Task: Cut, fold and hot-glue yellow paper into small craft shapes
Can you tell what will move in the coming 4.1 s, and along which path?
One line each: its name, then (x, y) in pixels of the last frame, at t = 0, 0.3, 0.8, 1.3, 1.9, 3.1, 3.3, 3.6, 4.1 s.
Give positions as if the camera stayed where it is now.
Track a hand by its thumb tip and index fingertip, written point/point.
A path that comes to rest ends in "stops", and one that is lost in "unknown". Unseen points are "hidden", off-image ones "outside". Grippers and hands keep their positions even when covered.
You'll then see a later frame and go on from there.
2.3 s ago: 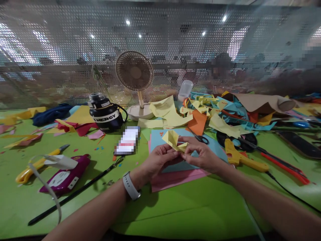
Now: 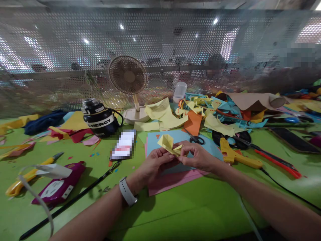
left hand: (177, 156)/(178, 151) (176, 155)/(176, 154) (176, 151)/(177, 149) (174, 148)/(176, 148) (173, 148)/(174, 144) (177, 153)/(182, 161) (178, 155)/(182, 161) (179, 157)/(181, 162) (175, 151)/(182, 159)
right hand: (180, 161)/(183, 162) (179, 161)/(183, 163) (178, 153)/(178, 158) (172, 154)/(174, 157) (177, 147)/(180, 161) (176, 149)/(181, 158) (176, 149)/(180, 157) (179, 145)/(185, 153) (177, 146)/(182, 155)

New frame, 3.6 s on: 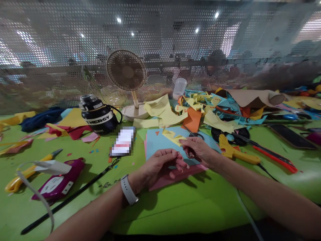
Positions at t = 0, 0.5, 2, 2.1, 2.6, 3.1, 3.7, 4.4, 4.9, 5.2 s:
folded yellow paper strip: (174, 138) (171, 138) (175, 136) (174, 137) (170, 139) (169, 138) (168, 138) (167, 137) (171, 141) (172, 138)
left hand: (179, 153)/(181, 158) (175, 148)/(182, 155) (174, 147)/(178, 154) (174, 144)/(181, 155) (175, 145)/(176, 151) (176, 147)/(173, 155) (176, 148)/(175, 154) (174, 145)/(170, 152) (177, 148)/(173, 155) (174, 149)/(179, 156)
right hand: (179, 141)/(184, 149) (177, 142)/(181, 151) (178, 141)/(182, 150) (177, 144)/(179, 152) (175, 146)/(179, 154) (177, 148)/(181, 155) (178, 146)/(183, 154) (174, 152)/(175, 159) (176, 150)/(180, 154) (176, 145)/(181, 153)

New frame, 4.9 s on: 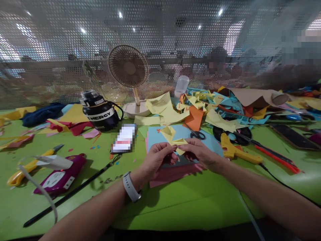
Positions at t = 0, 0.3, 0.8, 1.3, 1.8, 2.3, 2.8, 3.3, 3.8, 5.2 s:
folded yellow paper strip: (173, 139) (174, 136) (173, 136) (172, 137) (172, 139) (172, 139) (174, 137) (173, 139) (174, 137) (175, 153)
left hand: (178, 145)/(174, 153) (176, 146)/(180, 154) (177, 146)/(182, 154) (179, 149)/(185, 157) (178, 153)/(184, 156) (178, 154)/(183, 157) (175, 147)/(181, 156) (181, 154)/(181, 160) (176, 145)/(180, 155) (176, 144)/(171, 130)

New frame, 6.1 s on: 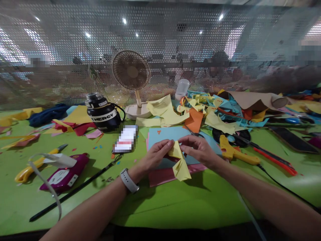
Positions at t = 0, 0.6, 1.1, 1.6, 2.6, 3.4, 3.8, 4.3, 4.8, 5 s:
folded yellow paper strip: (179, 161) (179, 166) (179, 169) (179, 168) (182, 161) (184, 165) (183, 165) (185, 164) (186, 166) (187, 166)
left hand: (176, 143)/(176, 151) (180, 146)/(176, 156) (178, 146)/(178, 157) (177, 147)/(180, 155) (175, 144)/(172, 155) (176, 146)/(175, 156) (177, 145)/(175, 156) (178, 149)/(178, 156) (180, 150)/(178, 158) (181, 151)/(180, 158)
right hand: (180, 148)/(177, 145) (181, 148)/(176, 149) (182, 149)/(176, 149) (181, 149)/(174, 148) (187, 140)/(182, 143) (180, 146)/(181, 147) (181, 146)/(181, 147) (182, 147)/(183, 147) stops

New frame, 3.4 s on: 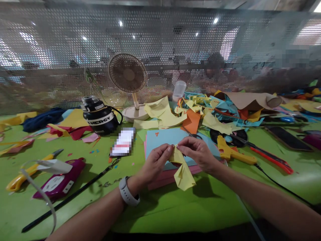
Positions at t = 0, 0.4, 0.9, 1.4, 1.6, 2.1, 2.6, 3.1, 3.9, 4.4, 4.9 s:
folded yellow paper strip: (182, 167) (181, 167) (183, 166) (184, 168) (185, 168) (182, 165) (182, 168) (181, 170) (183, 168) (180, 161) (169, 138)
left hand: (174, 148)/(172, 158) (175, 147)/(172, 158) (176, 151)/(176, 158) (178, 152)/(176, 160) (179, 153)/(178, 160) (176, 149)/(175, 157) (176, 150)/(174, 159) (177, 151)/(174, 161) (176, 152)/(175, 160) (173, 146)/(172, 154) (165, 139)/(164, 136)
right hand: (178, 148)/(179, 149) (178, 148)/(179, 149) (179, 149)/(180, 149) (178, 147)/(181, 150) (178, 147)/(181, 150) (180, 146)/(178, 145) (180, 150)/(179, 148) (181, 150)/(176, 152) (179, 148)/(180, 152) (184, 134)/(179, 143) (182, 135)/(177, 142)

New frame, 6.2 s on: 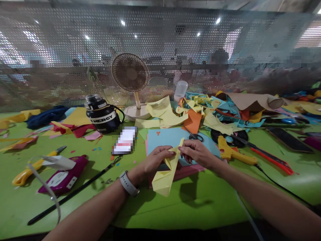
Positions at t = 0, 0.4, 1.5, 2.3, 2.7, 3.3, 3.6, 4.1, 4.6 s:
folded yellow paper strip: (169, 170) (169, 168) (169, 162) (174, 141) (171, 150) (172, 152) (176, 152) (189, 130) (187, 140)
left hand: (176, 153)/(176, 158) (180, 155)/(179, 158) (177, 150)/(176, 152) (167, 139)/(167, 135) (158, 150)/(162, 148) (163, 140)/(166, 137) (170, 137)/(175, 134) (183, 131)/(178, 140) (177, 142)/(172, 152)
right hand: (178, 149)/(183, 156) (179, 148)/(187, 157) (192, 135)/(192, 145) (182, 140)/(182, 142) (178, 147)/(177, 148) (175, 151)/(176, 157) (177, 143)/(180, 148) (193, 130)/(194, 134) (202, 131)/(197, 129)

